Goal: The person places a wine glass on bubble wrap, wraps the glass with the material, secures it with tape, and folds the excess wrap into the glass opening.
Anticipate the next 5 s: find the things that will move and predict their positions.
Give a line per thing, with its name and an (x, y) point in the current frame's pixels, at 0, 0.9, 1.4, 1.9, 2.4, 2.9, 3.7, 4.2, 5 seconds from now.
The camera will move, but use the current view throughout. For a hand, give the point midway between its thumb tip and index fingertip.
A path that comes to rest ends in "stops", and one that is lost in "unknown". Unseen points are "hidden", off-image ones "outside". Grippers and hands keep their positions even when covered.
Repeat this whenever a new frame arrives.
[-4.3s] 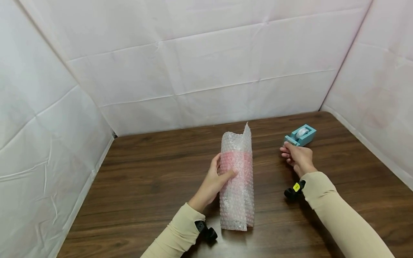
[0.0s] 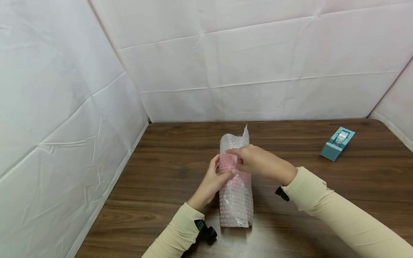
red wine glass in bubble wrap: hidden (236, 179) (237, 179) (238, 179) (239, 177) (240, 173) (248, 157) (252, 152) (250, 154)

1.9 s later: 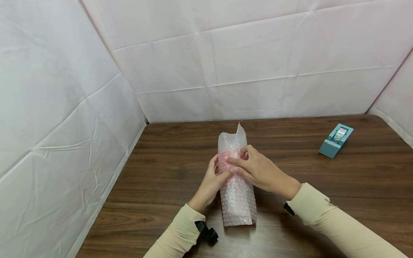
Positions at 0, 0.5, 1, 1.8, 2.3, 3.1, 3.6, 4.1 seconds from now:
red wine glass in bubble wrap: (236, 179) (238, 177) (238, 173) (245, 157) (249, 151) (247, 154) stops
left hand: (227, 160) (227, 159) (230, 155) (238, 145) (242, 145) stops
right hand: (231, 163) (250, 149) (248, 149) (258, 138) (262, 140) (262, 145) (260, 151) (254, 152)

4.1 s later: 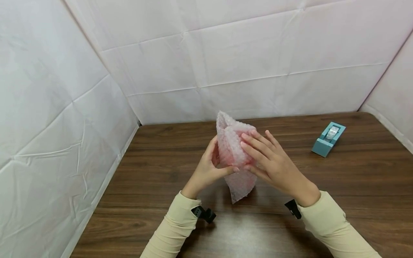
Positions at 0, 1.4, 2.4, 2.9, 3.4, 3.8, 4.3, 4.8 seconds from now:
red wine glass in bubble wrap: (237, 158) (239, 163) (241, 168) (240, 165) (242, 164) (246, 164) (245, 174) (246, 176)
left hand: (233, 149) (235, 153) (235, 155) (234, 153) (235, 154) (232, 152) (239, 166) (240, 176)
right hand: (244, 155) (246, 163) (252, 165) (251, 150) (249, 151) (252, 150) (248, 156) (247, 159)

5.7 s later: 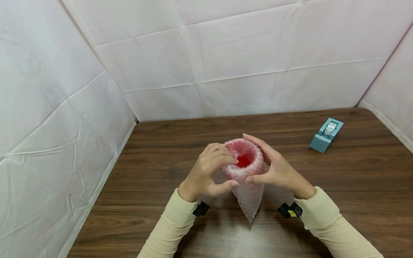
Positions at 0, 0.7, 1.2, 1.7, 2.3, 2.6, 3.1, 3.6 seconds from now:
red wine glass in bubble wrap: (245, 176) (245, 173) (245, 169) (243, 167) (243, 163) (242, 161) (238, 145) (234, 133)
left hand: (238, 171) (239, 164) (235, 153) (231, 150) (233, 150) (233, 148) (230, 133) (226, 123)
right hand: (244, 157) (246, 154) (249, 150) (248, 149) (248, 148) (248, 145) (246, 130) (243, 121)

